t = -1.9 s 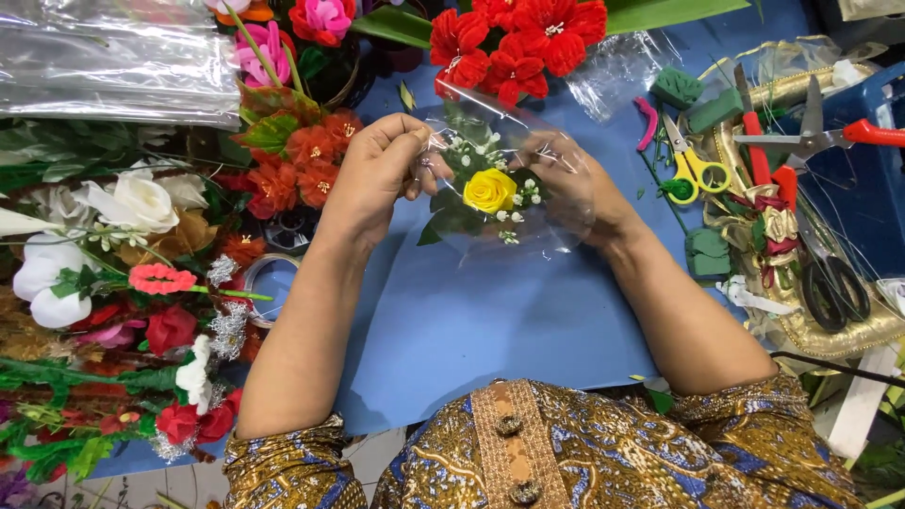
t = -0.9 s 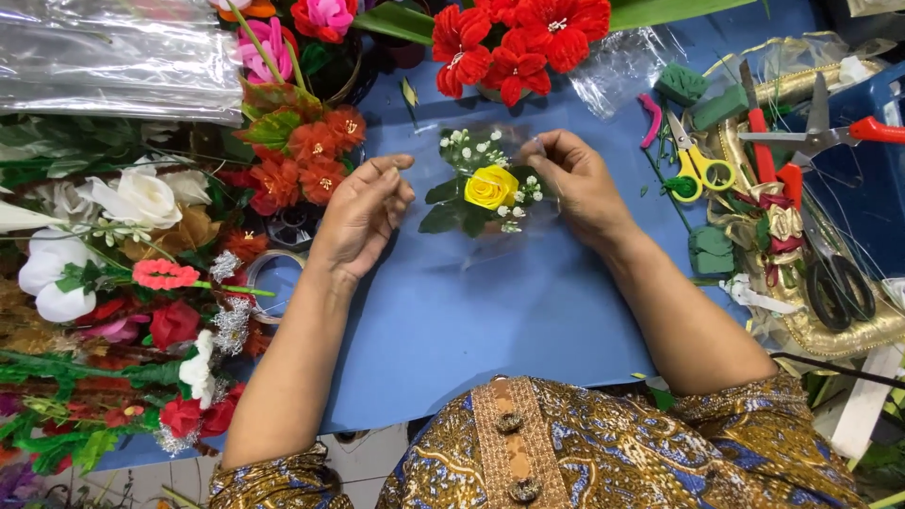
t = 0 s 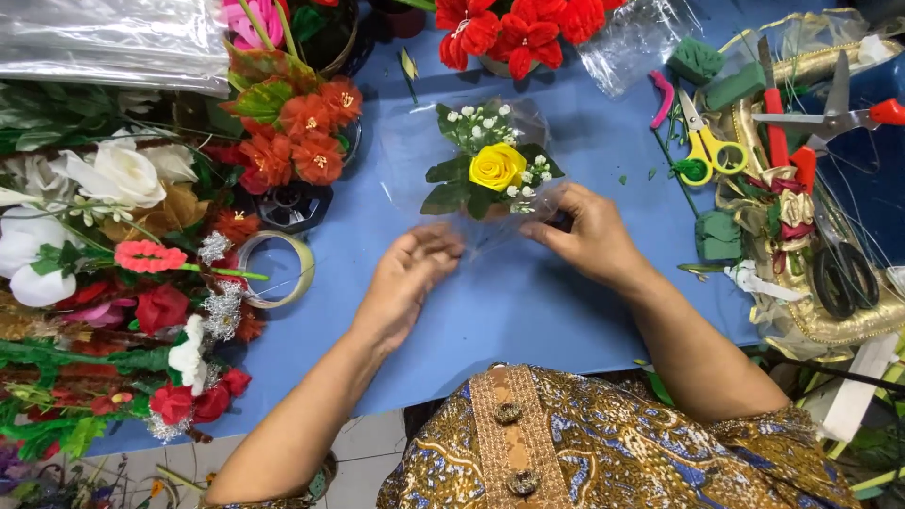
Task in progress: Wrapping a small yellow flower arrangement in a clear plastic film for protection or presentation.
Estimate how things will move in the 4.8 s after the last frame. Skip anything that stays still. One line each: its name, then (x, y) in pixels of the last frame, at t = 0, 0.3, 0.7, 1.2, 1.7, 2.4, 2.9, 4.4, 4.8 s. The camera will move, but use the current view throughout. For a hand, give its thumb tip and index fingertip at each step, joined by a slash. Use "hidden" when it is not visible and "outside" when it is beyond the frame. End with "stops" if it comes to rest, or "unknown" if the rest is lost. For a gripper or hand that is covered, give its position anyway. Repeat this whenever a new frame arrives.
small yellow rose arrangement: (492, 167) (492, 167) (492, 167) (492, 167) (492, 167) (492, 167) (476, 156) stops
left hand: (449, 256)/(445, 230) (488, 260)/(483, 240) (475, 241)/(479, 236) (459, 237)/(462, 235) (447, 236)/(457, 232) (478, 267)/(477, 237) (482, 229)/(477, 224) (454, 228)/(454, 225) (453, 228)/(454, 226)
right hand: (519, 231)/(533, 217) (515, 229)/(535, 223) (525, 228)/(535, 228) (563, 201)/(568, 203) (554, 206)/(553, 210) (548, 218)/(541, 213) (522, 237)/(524, 229) (512, 209)/(524, 192) (513, 194)/(517, 192)

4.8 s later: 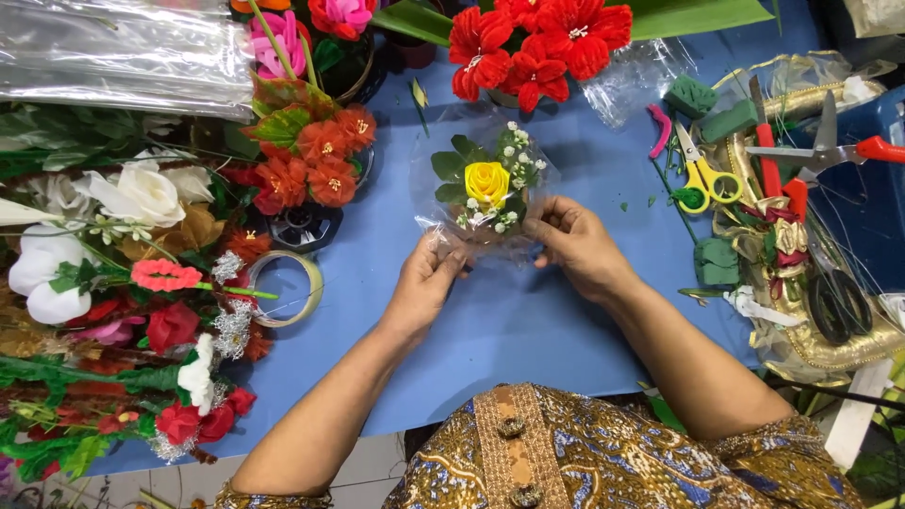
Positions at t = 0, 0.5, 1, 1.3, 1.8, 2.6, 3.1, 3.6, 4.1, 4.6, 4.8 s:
left hand: (462, 251)/(463, 249) (460, 249)/(460, 248) (456, 246)/(457, 246) (454, 254)/(454, 242) (442, 250)/(447, 249) (423, 223)/(437, 217) (429, 218)/(436, 205) (427, 216)/(440, 203) (424, 216)/(435, 203) (417, 212)/(419, 196) (418, 213)/(425, 202)
right hand: (522, 219)/(525, 217) (533, 224)/(534, 218) (541, 220)/(544, 217) (543, 218)/(550, 209) (552, 219)/(557, 193) (565, 197)/(554, 197) (595, 171)/(568, 173) (596, 154)/(552, 158) (607, 165)/(544, 171) (579, 172)/(558, 166) (578, 166)/(561, 161)

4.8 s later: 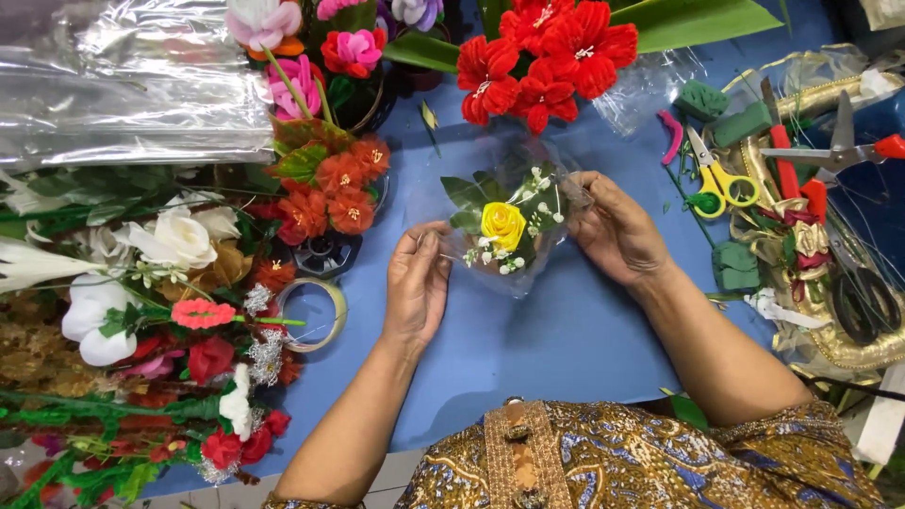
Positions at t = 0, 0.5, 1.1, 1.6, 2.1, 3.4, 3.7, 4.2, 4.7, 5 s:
left hand: (435, 236)/(441, 224) (442, 233)/(451, 214) (440, 233)/(449, 223) (455, 253)/(459, 223) (455, 260)/(458, 223) (453, 272)/(455, 230) (456, 273)/(459, 237) (458, 274)/(463, 241) (462, 276)/(467, 250) (463, 273)/(467, 247)
right hand: (590, 180)/(572, 176) (593, 175)/(568, 172) (590, 177)/(582, 193) (594, 179)/(583, 187) (603, 176)/(584, 185) (609, 185)/(584, 199) stops

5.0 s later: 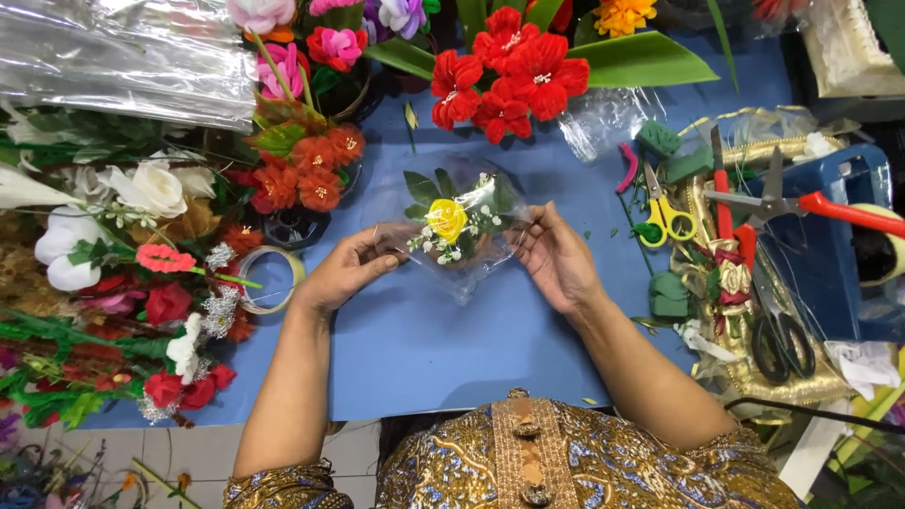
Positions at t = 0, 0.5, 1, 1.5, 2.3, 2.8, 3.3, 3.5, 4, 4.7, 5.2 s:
left hand: (403, 259)/(413, 236) (360, 230)/(387, 221) (381, 239)/(391, 215) (374, 227)/(394, 223) (388, 225)/(397, 223) (396, 224)/(401, 222) (390, 221)/(394, 220) (392, 223)/(393, 219) (389, 243)/(390, 242) (422, 272)/(414, 247) (444, 305)/(397, 220)
right hand: (554, 206)/(527, 213) (546, 202)/(530, 203) (539, 204)/(531, 198) (533, 220)/(535, 199) (514, 226)/(525, 193) (510, 230)/(523, 195) (513, 230)/(526, 195) (516, 229)/(526, 197) (504, 275)/(516, 256) (511, 260)/(518, 237) (502, 266)/(510, 243)

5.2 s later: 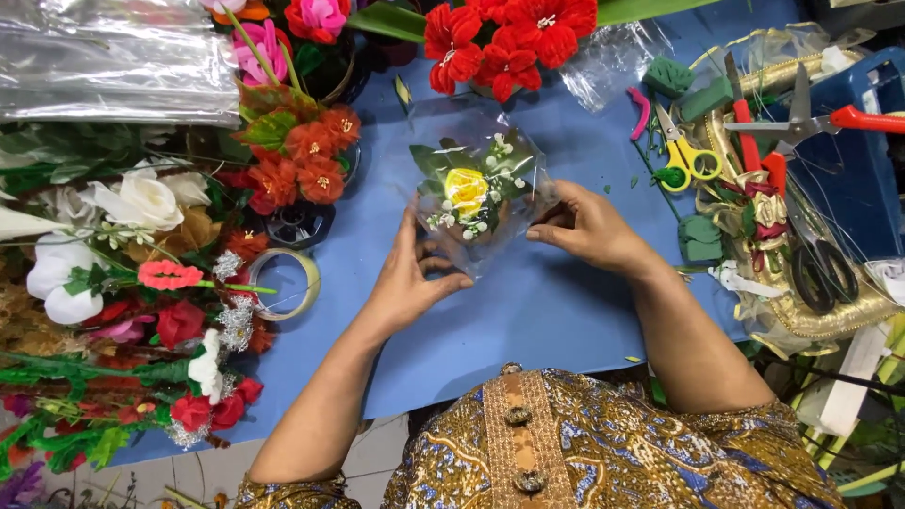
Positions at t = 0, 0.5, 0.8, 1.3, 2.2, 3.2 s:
left hand: (473, 281)/(409, 200) (480, 266)/(406, 202) (474, 257)/(398, 196) (481, 264)/(399, 191) (485, 250)/(405, 174) (480, 244)/(422, 167)
right hand: (526, 233)/(531, 208) (525, 224)/(547, 184) (525, 228)/(548, 186) (509, 220)/(540, 193) (543, 219)/(556, 137) (568, 120)/(533, 121)

